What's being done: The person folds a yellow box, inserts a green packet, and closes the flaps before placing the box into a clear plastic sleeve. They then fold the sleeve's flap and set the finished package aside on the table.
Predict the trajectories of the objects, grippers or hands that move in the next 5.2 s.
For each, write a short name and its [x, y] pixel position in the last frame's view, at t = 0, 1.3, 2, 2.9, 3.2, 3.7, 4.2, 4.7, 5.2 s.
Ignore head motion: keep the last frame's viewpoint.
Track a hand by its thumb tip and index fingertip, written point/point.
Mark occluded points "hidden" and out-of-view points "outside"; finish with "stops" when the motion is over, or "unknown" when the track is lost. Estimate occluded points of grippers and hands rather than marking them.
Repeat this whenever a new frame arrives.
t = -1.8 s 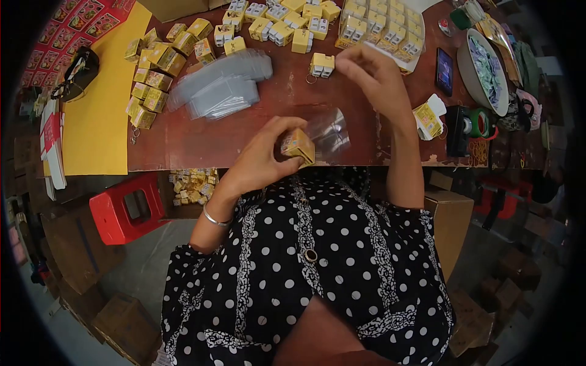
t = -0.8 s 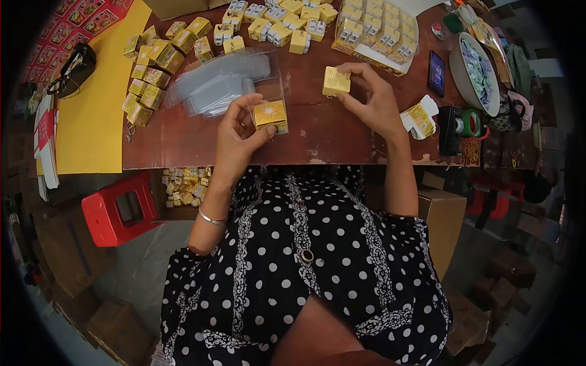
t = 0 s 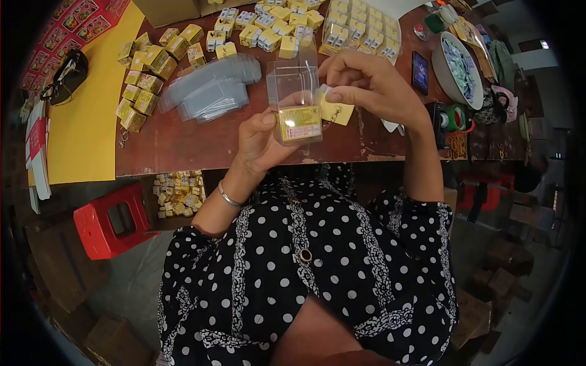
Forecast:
clear plastic sleeve with yellow box: [296, 108] [303, 107] [298, 179] [298, 182] [297, 180] [300, 155] [305, 158] [314, 162] [317, 142]
yellow cube keychain: [335, 107] [302, 98] [298, 172] [298, 179] [297, 177] [297, 146] [303, 150] [311, 155] [316, 133]
left hand: [268, 116]/[313, 96] [306, 133]/[279, 77] [292, 174]/[290, 157] [293, 170]/[295, 163] [291, 181]/[295, 169] [287, 152]/[284, 144] [294, 155]/[290, 145] [304, 158]/[300, 147] [304, 142]/[303, 128]
right hand: [328, 104]/[331, 89] [323, 103]/[328, 55] [303, 178]/[303, 157] [302, 167]/[306, 165] [306, 178]/[309, 173] [464, 142]/[460, 141] [445, 139]/[442, 140] [449, 149]/[445, 150] [454, 148]/[453, 146]

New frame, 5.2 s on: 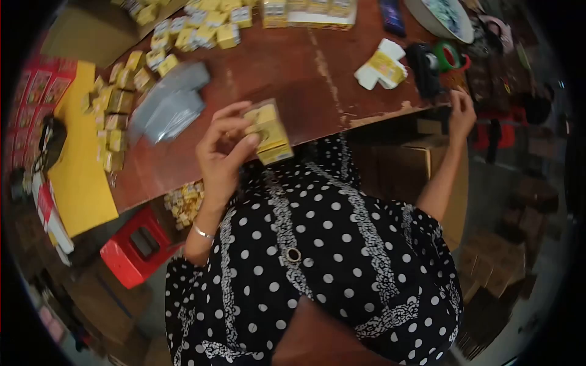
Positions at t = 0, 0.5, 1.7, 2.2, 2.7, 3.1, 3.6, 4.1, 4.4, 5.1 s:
clear plastic sleeve with yellow box: [268, 133] [254, 103] [245, 100] [250, 102] [250, 101] [255, 104] [303, 137] [297, 134] [293, 133] [283, 121]
yellow cube keychain: [265, 124] [253, 100] [246, 97] [251, 100] [250, 98] [251, 96] [295, 155] [298, 150] [296, 149] [290, 137]
piece of clear tape: [450, 93] [268, 111] [269, 107] [265, 112] hidden hidden hidden hidden hidden hidden
left hand: [254, 137]/[248, 123] [260, 125]/[258, 112] [251, 117]/[249, 108] [255, 126]/[258, 114] [255, 124]/[254, 118] [251, 117]/[235, 100] [298, 156]/[297, 106] [295, 156]/[293, 114] [293, 155]/[291, 112] [283, 140]/[273, 97]
right hand: [451, 91]/[450, 89] [279, 113]/[270, 102] [276, 111]/[279, 65] [265, 110]/[266, 73] [258, 107]/[261, 77] [257, 113]/[262, 66] [337, 122]/[330, 68] [442, 80]/[439, 83] [439, 83]/[437, 85] [443, 94]/[441, 95]

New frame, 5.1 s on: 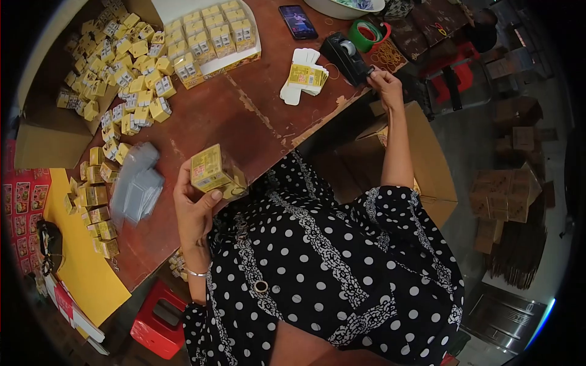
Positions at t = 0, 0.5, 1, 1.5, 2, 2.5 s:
clear plastic sleeve with yellow box: [218, 173] [207, 159] [201, 162] [202, 159] [209, 160] [203, 154]
yellow cube keychain: [230, 184] [215, 170] hidden hidden hidden [196, 160]
piece of clear tape: [370, 72] [355, 62] [214, 164] [217, 166] hidden hidden
left hand: [223, 190]/[204, 155] [220, 180]/[190, 155] [215, 176]/[183, 157] [216, 176]/[185, 159] [219, 178]/[190, 155] [208, 173]/[181, 149]
right hand: [373, 72]/[371, 74] [362, 58]/[359, 57] [221, 162]/[216, 154] [216, 162]/[212, 125] [220, 173]/[195, 135] [214, 160]/[200, 121]

